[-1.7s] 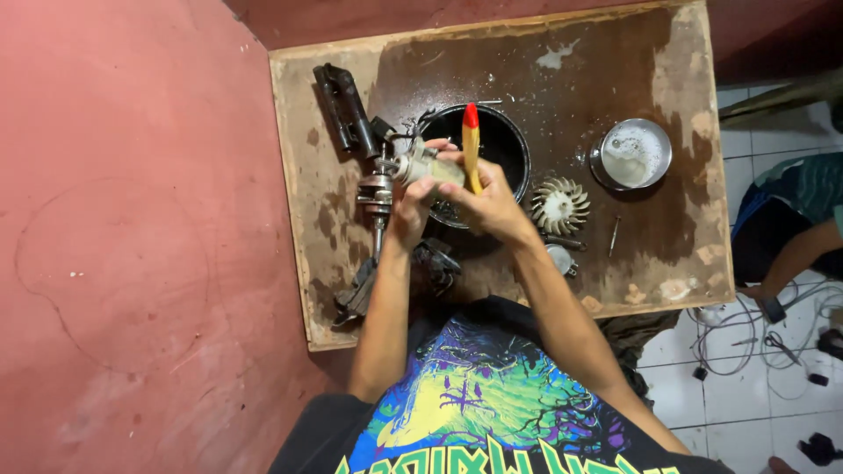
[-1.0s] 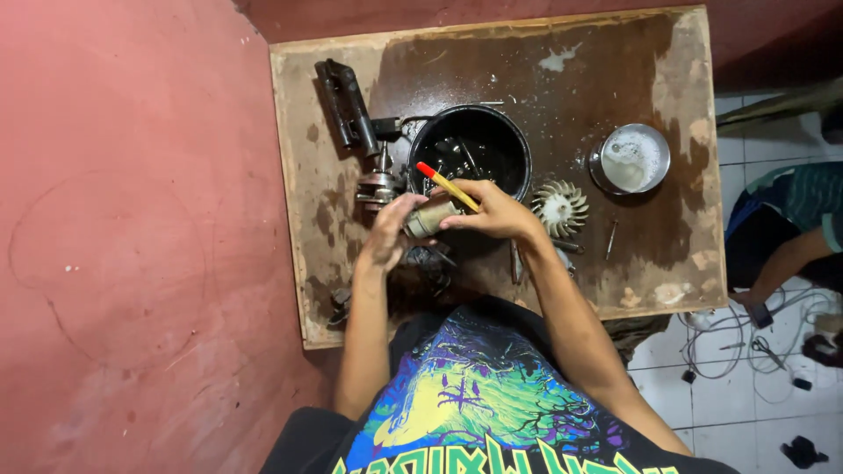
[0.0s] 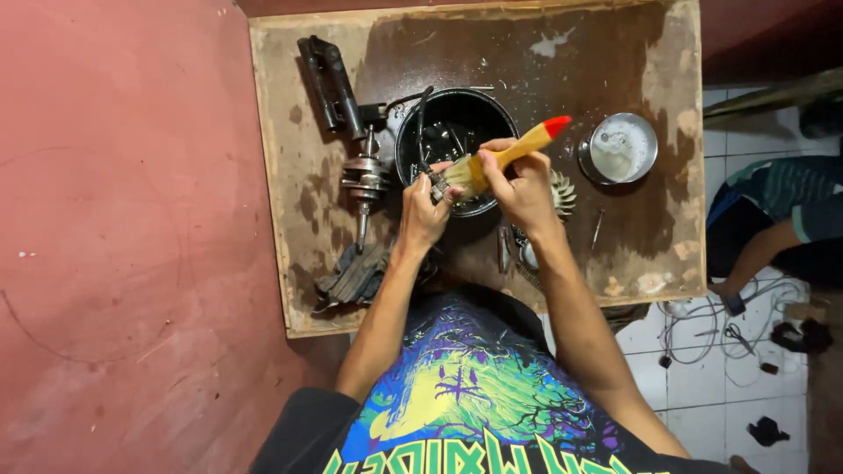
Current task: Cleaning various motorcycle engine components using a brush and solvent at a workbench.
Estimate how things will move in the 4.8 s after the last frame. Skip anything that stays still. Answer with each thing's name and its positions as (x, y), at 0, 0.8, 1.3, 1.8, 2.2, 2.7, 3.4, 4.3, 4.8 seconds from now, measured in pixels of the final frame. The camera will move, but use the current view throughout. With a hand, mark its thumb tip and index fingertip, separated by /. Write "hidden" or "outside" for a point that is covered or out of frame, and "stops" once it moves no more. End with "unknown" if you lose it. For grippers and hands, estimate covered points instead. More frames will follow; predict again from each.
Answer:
yellow paintbrush with red tip: (506, 154) (665, 141) (643, 160) (637, 165) (641, 167) (673, 168) (512, 137) (512, 152) (495, 151)
left hand: (460, 186)/(448, 166) (454, 193)/(436, 181) (451, 199)/(434, 188) (442, 193)/(438, 185) (444, 193)/(440, 171) (445, 182)/(436, 175) (443, 188)/(429, 179) (445, 187)/(431, 175) (446, 191)/(435, 178)
right hand: (499, 147)/(498, 147) (655, 131)/(658, 131) (631, 155)/(636, 156) (624, 159)/(624, 160) (638, 154)/(639, 155) (667, 153)/(667, 152) (483, 145)/(487, 134) (486, 161)/(489, 154) (470, 158)/(474, 151)

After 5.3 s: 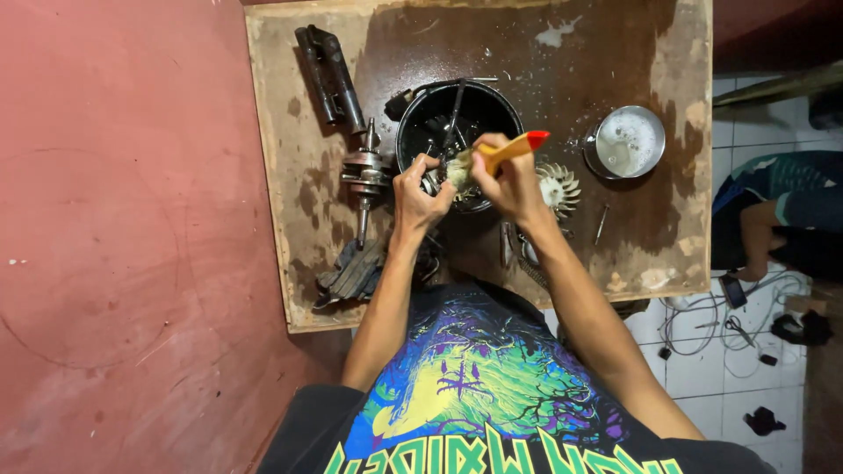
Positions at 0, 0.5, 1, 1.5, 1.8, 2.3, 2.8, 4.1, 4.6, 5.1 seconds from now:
yellow paintbrush with red tip: (498, 154) (495, 146) (518, 119) (506, 123) (510, 137) (511, 130) (496, 153) (514, 136) (518, 158) (537, 139)
cylindrical starter motor with black cable: (449, 174) (447, 176) (450, 178) (445, 174) (446, 177) (442, 173) (441, 170) (448, 172) (443, 166) (425, 170)
left hand: (449, 181)/(436, 167) (448, 183)/(434, 168) (447, 187)/(433, 168) (444, 180)/(430, 169) (442, 179)/(432, 171) (448, 177)/(433, 168) (446, 172)/(433, 163) (451, 171)/(435, 161) (457, 179)/(441, 159) (390, 161)/(411, 144)
right hand: (478, 155)/(477, 146) (473, 156)/(475, 148) (489, 134)/(489, 132) (479, 123)/(482, 119) (478, 147)/(480, 142) (486, 137)/(487, 134) (472, 153)/(476, 147) (491, 134)/(493, 127) (502, 148)/(492, 145) (497, 129)/(495, 123)

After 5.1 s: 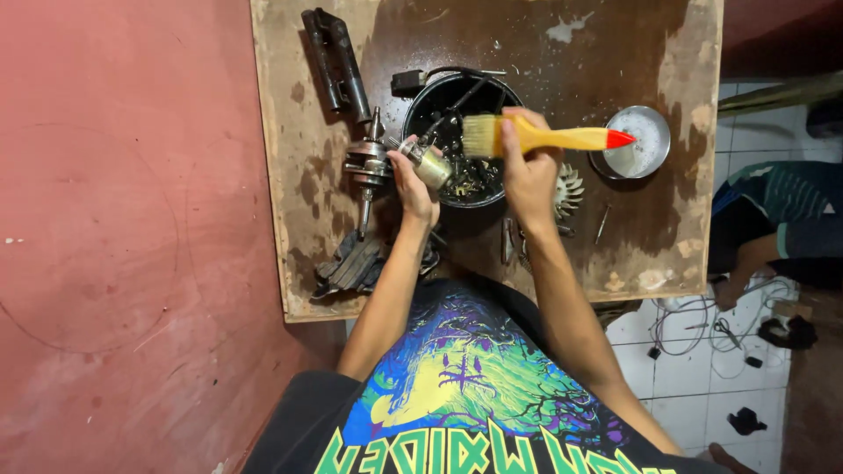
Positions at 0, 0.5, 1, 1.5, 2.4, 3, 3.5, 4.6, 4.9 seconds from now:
yellow paintbrush with red tip: (543, 137) (495, 138) (498, 125) (522, 121) (491, 127) (526, 109) (506, 125) (513, 162) (509, 169)
cylindrical starter motor with black cable: (425, 163) (422, 168) (422, 172) (426, 166) (422, 166) (433, 167) (430, 175) (447, 180) (440, 183)
left hand: (391, 153)/(413, 136) (379, 156)/(410, 145) (381, 153)/(411, 147) (385, 144)/(413, 141) (388, 143)/(429, 136) (403, 128)/(437, 135) (396, 138)/(440, 139) (409, 151)/(450, 147) (404, 156)/(448, 151)
right hand: (503, 125)/(501, 119) (460, 142)/(461, 140) (460, 129)/(459, 131) (480, 117)/(480, 115) (458, 132)/(460, 132) (491, 101)/(483, 101) (472, 121)/(470, 118) (489, 156)/(488, 154) (477, 169)/(474, 167)

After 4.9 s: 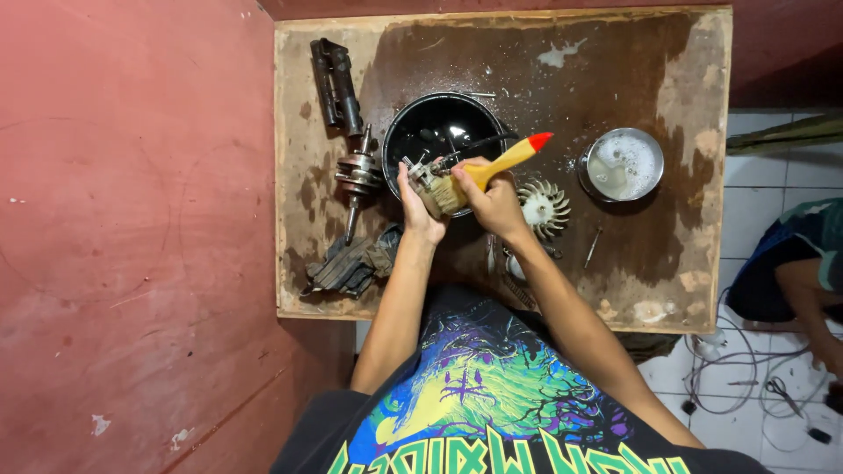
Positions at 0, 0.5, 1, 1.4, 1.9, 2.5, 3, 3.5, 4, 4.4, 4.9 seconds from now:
yellow paintbrush with red tip: (487, 172) (522, 137) (503, 168) (489, 161) (492, 163) (509, 147) (486, 151) (482, 169) (468, 213) (474, 214) (507, 185)
cylindrical starter motor with black cable: (432, 190) (446, 185) (449, 190) (447, 194) (433, 176) (436, 174) (444, 178) (441, 181) (429, 180) (441, 172) (428, 188)
left hand: (399, 165)/(440, 160) (467, 202)/(457, 176) (468, 195)/(457, 172) (467, 205)/(460, 182) (447, 186)/(439, 161) (446, 173)/(433, 162) (454, 186)/(441, 166) (454, 191)/(439, 170) (408, 173)/(442, 160) (427, 166)/(440, 156) (407, 168)/(429, 168)
right hand: (458, 172)/(456, 171) (490, 135)/(488, 139) (477, 166)/(477, 169) (464, 158)/(462, 159) (468, 156)/(467, 160) (481, 140)/(480, 144) (461, 143)/(462, 136) (463, 166)/(465, 155) (445, 204)/(446, 195) (451, 203)/(452, 190) (486, 177)/(482, 177)

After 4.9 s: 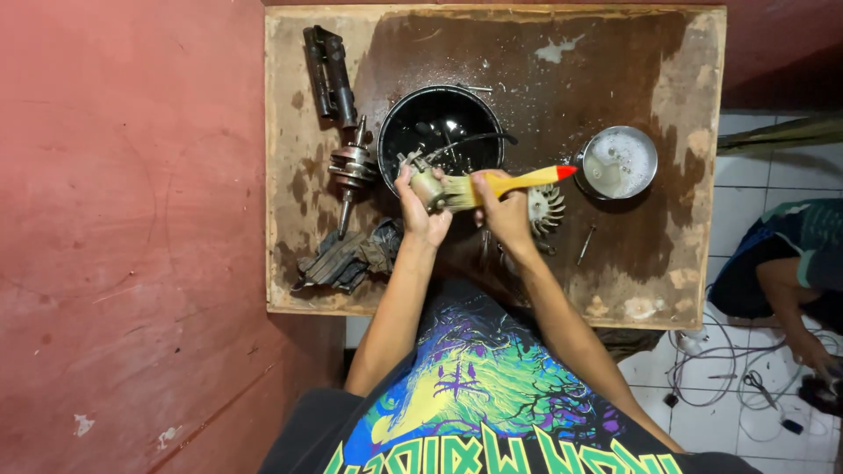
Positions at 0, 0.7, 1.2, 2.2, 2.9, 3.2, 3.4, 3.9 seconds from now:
yellow paintbrush with red tip: (504, 184) (523, 157) (474, 178) (508, 81) (527, 88) (603, 115) (669, 155) (653, 173)
left hand: (404, 165)/(427, 165) (410, 175)/(443, 185) (398, 177)/(439, 167) (411, 174)/(433, 181) (426, 172)/(432, 144) (425, 179)/(423, 151) (428, 179)/(426, 157) (425, 172)/(421, 164)
right hand: (484, 175)/(480, 176) (481, 148)/(480, 148) (451, 166)/(449, 158) (481, 73)/(474, 100) (507, 80)/(503, 98) (606, 94)/(565, 111) (673, 139)/(658, 139) (641, 165)/(643, 165)

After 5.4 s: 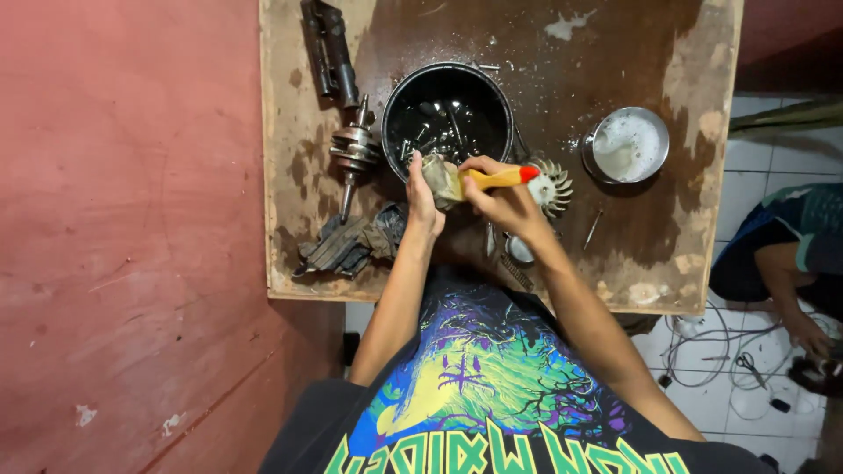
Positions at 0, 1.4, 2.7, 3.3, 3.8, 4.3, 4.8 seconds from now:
yellow paintbrush with red tip: (486, 179) (487, 124) (493, 151) (497, 166) (471, 164) (458, 214) (472, 175)
cylindrical starter motor with black cable: (440, 182) (433, 173) (424, 173) (430, 175) (439, 166) (439, 165) (428, 168)
left hand: (411, 154)/(438, 156) (409, 144)/(437, 150) (392, 150)/(430, 155) (396, 148)/(435, 152) (416, 149)/(443, 150) stops
right hand: (467, 173)/(463, 164) (465, 128)/(462, 120) (461, 155)/(458, 153) (470, 161)/(467, 160) (444, 177)/(441, 168) (436, 208)/(430, 192) (457, 161)/(456, 150)

